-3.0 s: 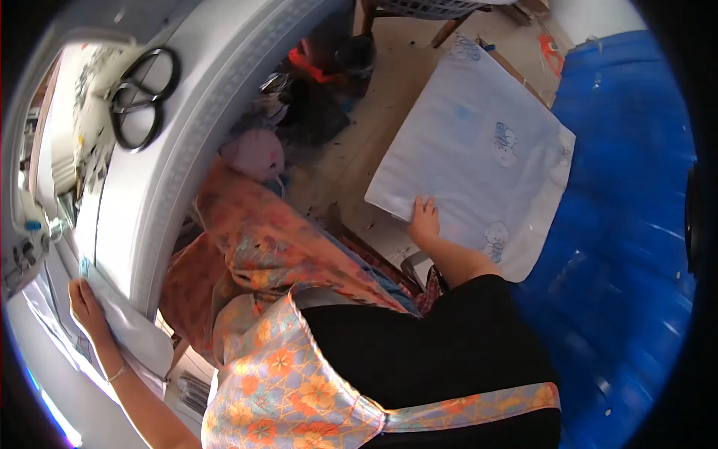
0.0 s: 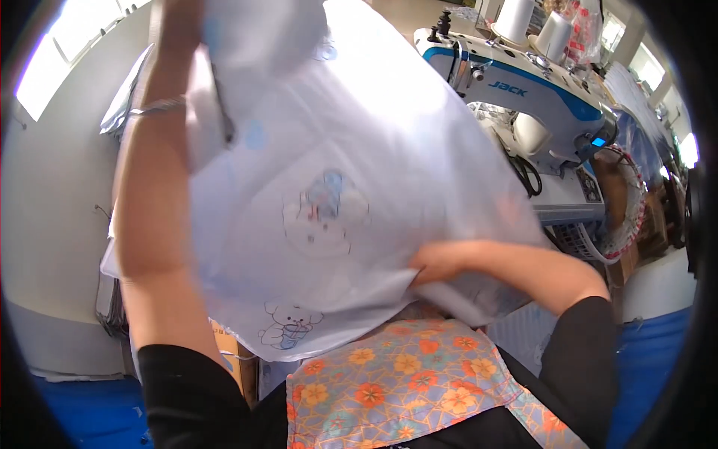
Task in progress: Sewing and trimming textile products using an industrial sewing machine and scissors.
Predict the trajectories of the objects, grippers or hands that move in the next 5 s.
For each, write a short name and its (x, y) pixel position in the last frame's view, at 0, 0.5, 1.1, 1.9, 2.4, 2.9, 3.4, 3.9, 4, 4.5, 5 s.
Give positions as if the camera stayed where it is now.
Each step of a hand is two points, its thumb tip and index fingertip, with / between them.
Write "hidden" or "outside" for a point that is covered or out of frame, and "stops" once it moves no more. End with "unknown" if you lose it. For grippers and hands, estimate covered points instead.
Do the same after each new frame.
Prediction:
large lavender cartoon-print fabric sheet: (348, 202) (344, 283) (344, 283) (344, 283) (344, 283) (370, 262) (374, 252) (397, 268) (405, 267) (392, 279) (400, 265)
lavender fabric panel with zippered pockets: (252, 62) (270, 175) (295, 173) (310, 168) (308, 170) (313, 162) (317, 155) (320, 162) (319, 163) (321, 161) (320, 155)
left hand: outside (363, 155)/(359, 152) (392, 146)/(382, 144) (395, 156)/(403, 145) (391, 170)/(407, 152) (406, 156)/(415, 143) (403, 149)/(409, 142) (403, 173)/(415, 150) (399, 171)/(415, 150) (403, 170)/(413, 149) (406, 168)/(415, 152)
right hand: (411, 281)/(409, 271) (366, 265)/(344, 246) (386, 211)/(382, 187) (410, 199)/(402, 183) (424, 211)/(413, 191) (429, 191)/(423, 183) (427, 179)/(422, 173) (433, 190)/(426, 170) (433, 169)/(430, 150) (441, 240)/(429, 226) (436, 222)/(421, 212)

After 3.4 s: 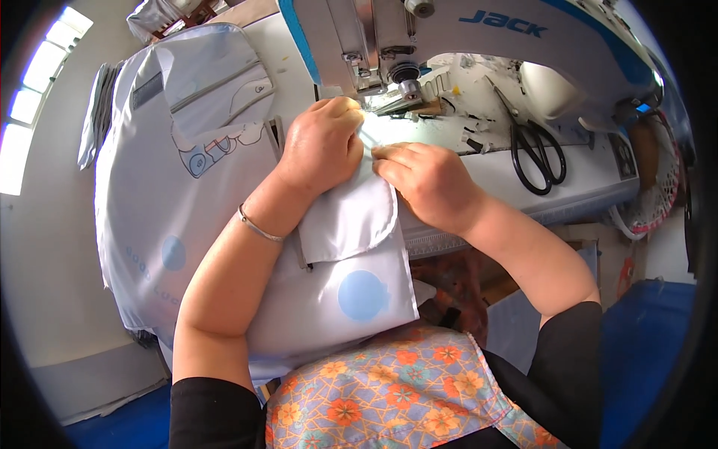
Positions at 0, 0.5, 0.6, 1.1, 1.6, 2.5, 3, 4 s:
large lavender cartoon-print fabric sheet: (275, 361) (315, 368) (321, 372) (318, 368) (327, 351) (311, 303) (320, 306) (325, 297)
lavender fabric panel with zippered pockets: (230, 185) (235, 194) (236, 194) (231, 199) (229, 189) (219, 153) stops
left hand: (351, 135)/(359, 123) (355, 171)/(369, 135) (350, 169)/(369, 133) (353, 169)/(366, 134) (359, 164)/(369, 136) (344, 167)/(364, 133) (344, 149)/(356, 129) (340, 158)/(352, 144)
right hand: (391, 177)/(383, 168) (401, 191)/(387, 165) (401, 156)/(391, 129) (415, 264)/(393, 253) (405, 242)/(382, 232) (403, 207)/(383, 192) (404, 216)/(365, 204) (396, 203)/(355, 181)

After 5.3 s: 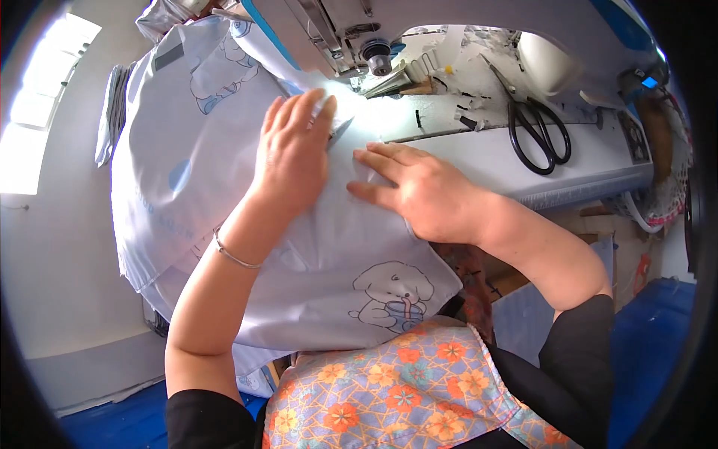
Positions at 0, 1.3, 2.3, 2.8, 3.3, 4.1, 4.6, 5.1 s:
black-handled scissors: (530, 121) (530, 121) (530, 121) (530, 121) (530, 121) (530, 121) (513, 132) (411, 155)
large lavender cartoon-print fabric sheet: (320, 269) (328, 276) (300, 322) (338, 330) (354, 308) (339, 311) (335, 312) (332, 311)
lavender fabric panel with zippered pockets: (219, 135) (233, 144) (206, 172) (217, 166) (226, 170) (227, 175) (231, 182) (236, 177)
left hand: (323, 140)/(335, 112) (355, 127)/(357, 122) (286, 264)/(287, 250) (361, 157)/(357, 148) (357, 145)/(363, 116) (352, 137)/(359, 112) (354, 135)/(362, 117) (363, 129)/(366, 113)
right hand: (397, 195)/(355, 182) (379, 202)/(341, 188) (354, 231)/(318, 206) (376, 226)/(356, 218) (405, 239)/(388, 227) (394, 190)/(383, 184) (534, 161)/(524, 117) (371, 150)/(405, 152)

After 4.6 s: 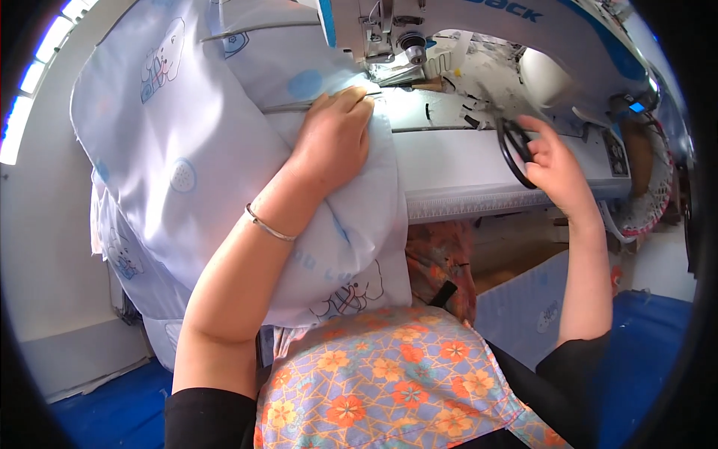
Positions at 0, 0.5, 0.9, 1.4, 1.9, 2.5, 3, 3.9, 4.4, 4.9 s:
black-handled scissors: (508, 137) (418, 145) (412, 150) (403, 143) (507, 143) (534, 131) stops
large lavender cartoon-print fabric sheet: (331, 297) (324, 297) (326, 297) (327, 296) (329, 295) (333, 295) (335, 284) (341, 292) (337, 266) (254, 241)
lavender fabric panel with zippered pockets: (230, 157) (233, 154) (236, 152) (235, 147) (236, 150) (229, 149) (230, 135) (225, 145) (216, 118) (212, 105)
left hand: (361, 122)/(371, 106) (370, 118)/(374, 103) (373, 118)/(374, 105) (370, 116)/(371, 106) (370, 120)/(370, 101) (369, 129)/(371, 106) (363, 116)/(361, 96) (374, 172)/(370, 164) (372, 153)/(375, 132) (211, 187)/(222, 157)
right hand: (525, 164)/(519, 124) (382, 137)/(409, 144) (377, 133)/(400, 140) (368, 130)/(400, 136) (494, 147)/(503, 118) (395, 115)/(379, 100) (401, 127)/(387, 108) (401, 209)/(392, 193) (397, 179)/(377, 165) (362, 216)/(335, 200)

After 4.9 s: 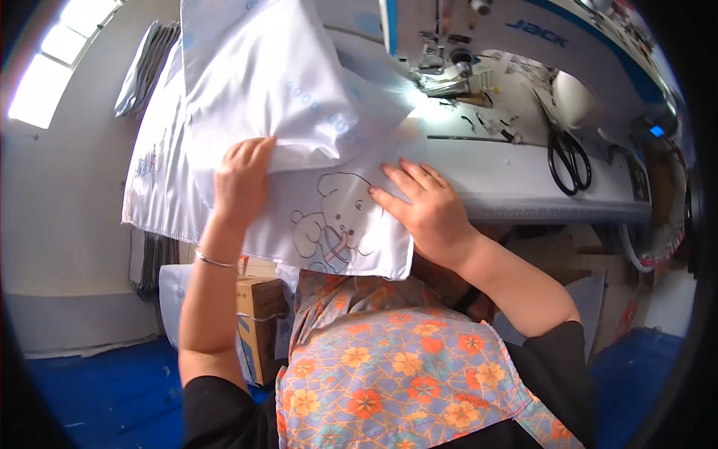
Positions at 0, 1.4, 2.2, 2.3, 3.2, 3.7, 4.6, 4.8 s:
large lavender cartoon-print fabric sheet: (297, 219) (204, 248) (193, 228) (194, 227) (198, 181) (191, 216) (197, 192) (199, 182)
lavender fabric panel with zippered pockets: (275, 90) (288, 125) (297, 127) (298, 126) (303, 87) (300, 106) (295, 93) (295, 81)
left hand: (262, 165)/(277, 138) (420, 166)/(431, 137) (416, 199)/(426, 186) (416, 197)/(425, 185) (364, 162)/(378, 128) (413, 196)/(417, 172) (416, 174)/(421, 147) (415, 155)/(419, 129)
right hand: (402, 210)/(379, 191) (450, 224)/(436, 208) (437, 224)/(428, 206) (437, 222)/(429, 204) (441, 173)/(427, 155) (445, 188)/(435, 171) (447, 150)/(433, 139) (444, 134)/(428, 122)

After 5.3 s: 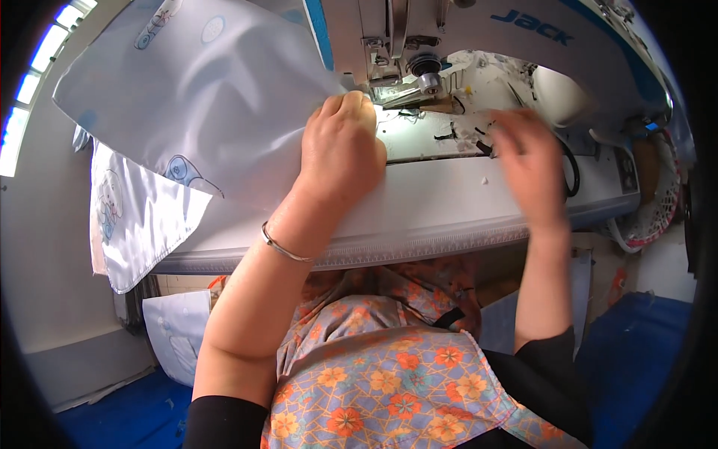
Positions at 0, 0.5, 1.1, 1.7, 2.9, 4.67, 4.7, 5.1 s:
black-handled scissors: (555, 152) (525, 190) (380, 175) (545, 161) stops
large lavender cartoon-print fabric sheet: (146, 213) (143, 218) (137, 222) (118, 243) (225, 315) hidden hidden hidden
lavender fabric panel with zippered pockets: (219, 90) (212, 106) (215, 114) (188, 158) hidden hidden hidden hidden
lavender fabric panel with zippered pockets: (176, 335) (176, 335) (176, 335) (176, 335) (176, 335) (154, 332) (144, 330) (142, 142)
left hand: (366, 135)/(367, 118) (337, 109)/(341, 89) (321, 135)/(324, 121) (264, 254)/(275, 216) (169, 286)/(155, 280) (96, 359)/(93, 364) (77, 346)/(74, 350) (175, 128)/(163, 121)
right hand: (502, 137)/(496, 119) (531, 212)/(522, 157) (390, 136)/(361, 159) (557, 184)/(556, 156) (440, 228)/(411, 199) (215, 280)/(183, 255) (214, 285)/(182, 256) (243, 229)/(222, 191)

